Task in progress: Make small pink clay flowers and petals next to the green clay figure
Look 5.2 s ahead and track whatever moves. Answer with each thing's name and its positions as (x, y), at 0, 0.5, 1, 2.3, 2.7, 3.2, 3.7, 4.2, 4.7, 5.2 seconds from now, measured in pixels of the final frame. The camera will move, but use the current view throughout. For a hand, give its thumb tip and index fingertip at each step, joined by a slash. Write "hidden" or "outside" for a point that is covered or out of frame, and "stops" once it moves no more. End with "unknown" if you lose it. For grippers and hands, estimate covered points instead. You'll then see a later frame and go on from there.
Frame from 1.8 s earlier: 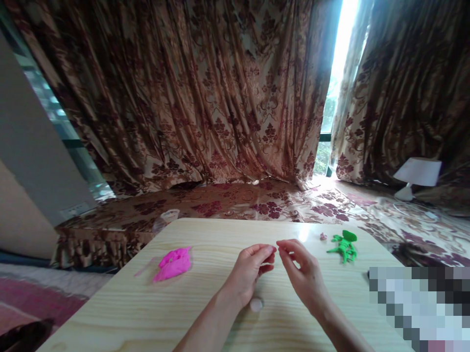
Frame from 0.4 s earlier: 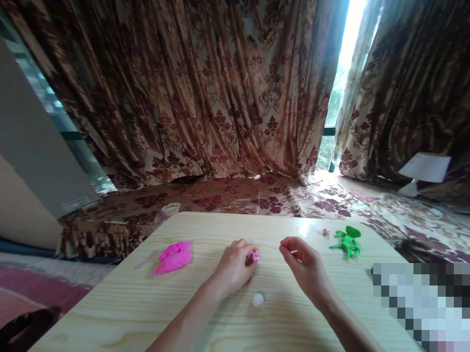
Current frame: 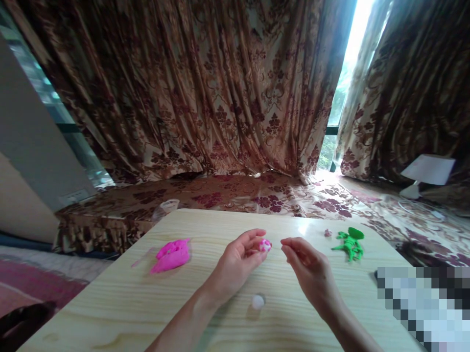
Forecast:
pink and white clay flower: (265, 245) (260, 240) (259, 241) (265, 246) (267, 247) (269, 249) (270, 250) (271, 250) (271, 251) (261, 260)
left hand: (267, 251)/(267, 233) (254, 238)/(265, 234) (252, 237)/(266, 239) (267, 251)/(267, 238) (269, 253)/(269, 241) (270, 254)/(272, 241) (270, 256)/(273, 243) (271, 257)/(275, 242) (272, 256)/(274, 243) (263, 261)/(268, 253)
right hand: (287, 249)/(282, 245) (287, 250)/(286, 250) (286, 252)/(282, 250) (284, 253)/(283, 247) (284, 254)/(280, 251) (281, 256)/(277, 256) (281, 257)/(277, 256) (280, 257)/(278, 258) (284, 254)/(280, 254) (282, 252)/(281, 248)

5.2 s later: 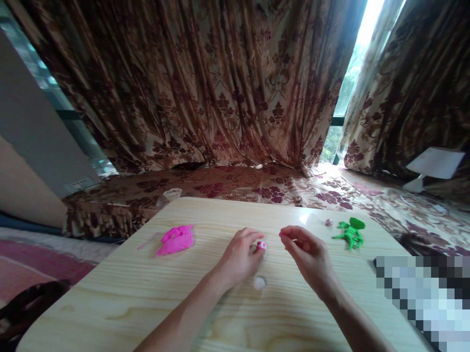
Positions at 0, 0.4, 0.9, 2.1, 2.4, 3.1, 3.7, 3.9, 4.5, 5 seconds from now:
pink and white clay flower: (261, 245) (259, 247) (259, 247) (259, 247) (259, 247) (259, 247) (260, 245) (264, 237) (267, 238) (268, 239)
left hand: (264, 245)/(269, 238) (271, 239)/(279, 241) (271, 238)/(273, 243) (270, 238)/(279, 242) (271, 237)/(276, 242) (273, 223)/(277, 228) (262, 247)/(267, 245) (267, 241)/(270, 231) stops
right hand: (283, 238)/(282, 233) (281, 243)/(278, 244) (281, 242)/(277, 238) (278, 244)/(272, 240) (280, 244)/(271, 233) (294, 233)/(287, 235) (280, 242)/(275, 242) (282, 239)/(277, 239) (280, 243)/(275, 243) (280, 244)/(274, 243)

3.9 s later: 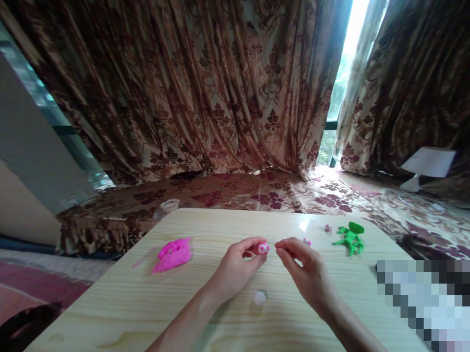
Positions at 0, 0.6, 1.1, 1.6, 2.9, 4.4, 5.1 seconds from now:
right hand: (281, 250)/(275, 250) (279, 256)/(273, 255) (278, 256)/(273, 255) (279, 257)/(274, 255) (286, 259)/(273, 245) (288, 258)/(274, 247) (282, 258)/(275, 250)

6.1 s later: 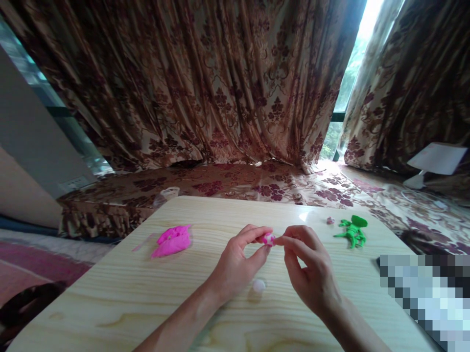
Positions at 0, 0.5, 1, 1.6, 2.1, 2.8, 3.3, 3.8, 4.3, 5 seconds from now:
pink and white clay flower: (268, 239) (268, 239) (267, 240) (268, 242) (268, 241) (269, 239) (265, 233) (264, 233) (262, 230) (266, 234)
left hand: (271, 246)/(277, 231) (271, 244)/(275, 231) (269, 241)/(277, 229) (271, 243)/(281, 235) (270, 242)/(276, 229) (272, 246)/(273, 229) (262, 236)/(264, 227) (264, 238)/(265, 223) (260, 234)/(262, 220) (265, 237)/(269, 226)
right hand: (289, 250)/(273, 239) (291, 248)/(277, 237) (282, 249)/(275, 241) (281, 251)/(275, 245) (289, 247)/(281, 239) (286, 251)/(275, 242) (280, 262)/(271, 246) (276, 260)/(266, 236) (281, 257)/(273, 236) (280, 250)/(277, 243)

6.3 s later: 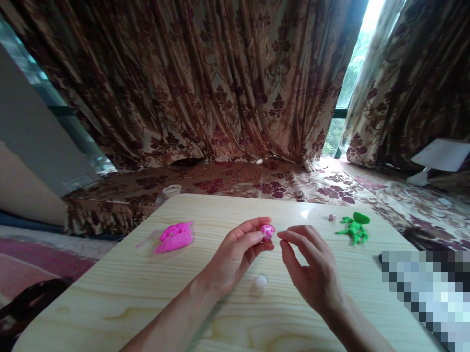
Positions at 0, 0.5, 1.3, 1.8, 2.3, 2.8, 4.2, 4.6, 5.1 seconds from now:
pink and white clay flower: (268, 232) (269, 232) (261, 228) (263, 234) (272, 238) (271, 237) (271, 238) (270, 239) (271, 243)
left hand: (265, 232)/(271, 221) (265, 232)/(270, 225) (256, 226)/(265, 218) (258, 227)/(271, 230) (263, 230)/(276, 237) (267, 236)/(272, 231) (269, 238)/(274, 232) (267, 235)/(278, 238) (269, 239)/(281, 236)
right hand: (286, 247)/(276, 237) (285, 252)/(269, 236) (285, 249)/(273, 231) (281, 250)/(270, 231) (276, 248)/(273, 235) (282, 245)/(278, 240) (287, 244)/(281, 236) (283, 245)/(278, 239) (281, 247)/(277, 246)

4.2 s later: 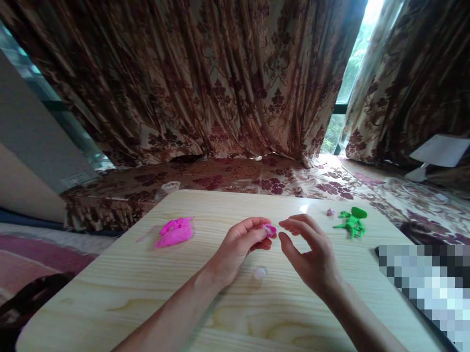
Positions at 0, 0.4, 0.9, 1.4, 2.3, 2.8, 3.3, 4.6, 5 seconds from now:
pink and white clay flower: (269, 231) (268, 232) (269, 236) (269, 234) (265, 228) (237, 283) (239, 301) (241, 303) (245, 301)
left hand: (267, 231)/(273, 225) (265, 228)/(276, 231) (268, 232)/(279, 229) (265, 230)/(277, 223) (262, 231)/(269, 222) (238, 293)/(239, 269) (240, 312)/(241, 283) (243, 312)/(245, 286) (244, 314)/(247, 286)
right hand: (285, 237)/(279, 228) (281, 237)/(276, 231) (279, 239)/(275, 239) (284, 235)/(277, 230) (295, 233)/(285, 222) (266, 302)/(258, 291) (253, 310)/(246, 304) (261, 311)/(254, 306) (260, 311)/(252, 294)

